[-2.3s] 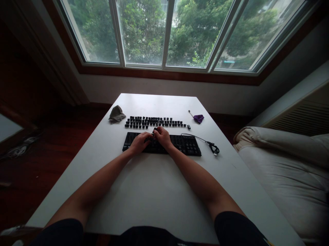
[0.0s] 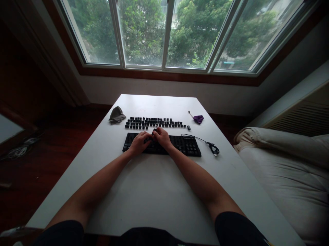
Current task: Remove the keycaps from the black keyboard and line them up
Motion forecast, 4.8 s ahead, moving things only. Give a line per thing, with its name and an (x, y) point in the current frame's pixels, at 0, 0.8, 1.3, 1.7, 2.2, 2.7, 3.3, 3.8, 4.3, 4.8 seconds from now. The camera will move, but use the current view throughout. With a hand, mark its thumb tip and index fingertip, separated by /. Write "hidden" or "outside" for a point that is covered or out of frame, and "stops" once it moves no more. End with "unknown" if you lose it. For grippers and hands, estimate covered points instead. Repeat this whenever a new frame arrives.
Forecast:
black keycap: (151, 138) (144, 136) (143, 135) (141, 129) (148, 126) stops
left hand: (150, 141)/(153, 138) (145, 138)/(145, 136) (145, 138)/(144, 136) (141, 129)/(141, 127) (149, 128)/(150, 126) (150, 129)/(151, 127) (150, 129)/(151, 127) (149, 128)/(150, 127) (148, 134)/(151, 134) (148, 138)/(150, 138)
right hand: (154, 132)/(155, 134) (154, 130)/(156, 132) (158, 129)/(159, 131) (157, 130)/(158, 132) (157, 130)/(158, 132) (157, 130)/(158, 132) (157, 130)/(158, 132) (157, 130)/(158, 132) (156, 131)/(156, 132) (151, 138)/(152, 138)

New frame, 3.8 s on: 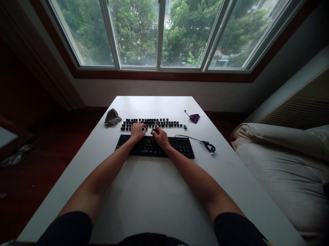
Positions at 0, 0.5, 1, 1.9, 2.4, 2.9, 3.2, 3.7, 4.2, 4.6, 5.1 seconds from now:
keycap puller: (153, 131) (152, 131) (148, 136) (148, 135) (147, 135) (149, 133) stops
left hand: (145, 130)/(146, 128) (144, 136)/(147, 136) (144, 139)/(146, 139) (146, 145)/(147, 142) (146, 144)/(148, 141) (146, 141)/(147, 140) (146, 141)/(146, 139) (145, 141)/(147, 138) (144, 141)/(147, 134) (145, 142)/(146, 137) (145, 142)/(148, 139)
right hand: (153, 131)/(154, 133) (152, 132)/(152, 133) (147, 140)/(148, 140) (146, 139)/(147, 139) (146, 139)/(147, 140) (149, 134)/(150, 135) stops

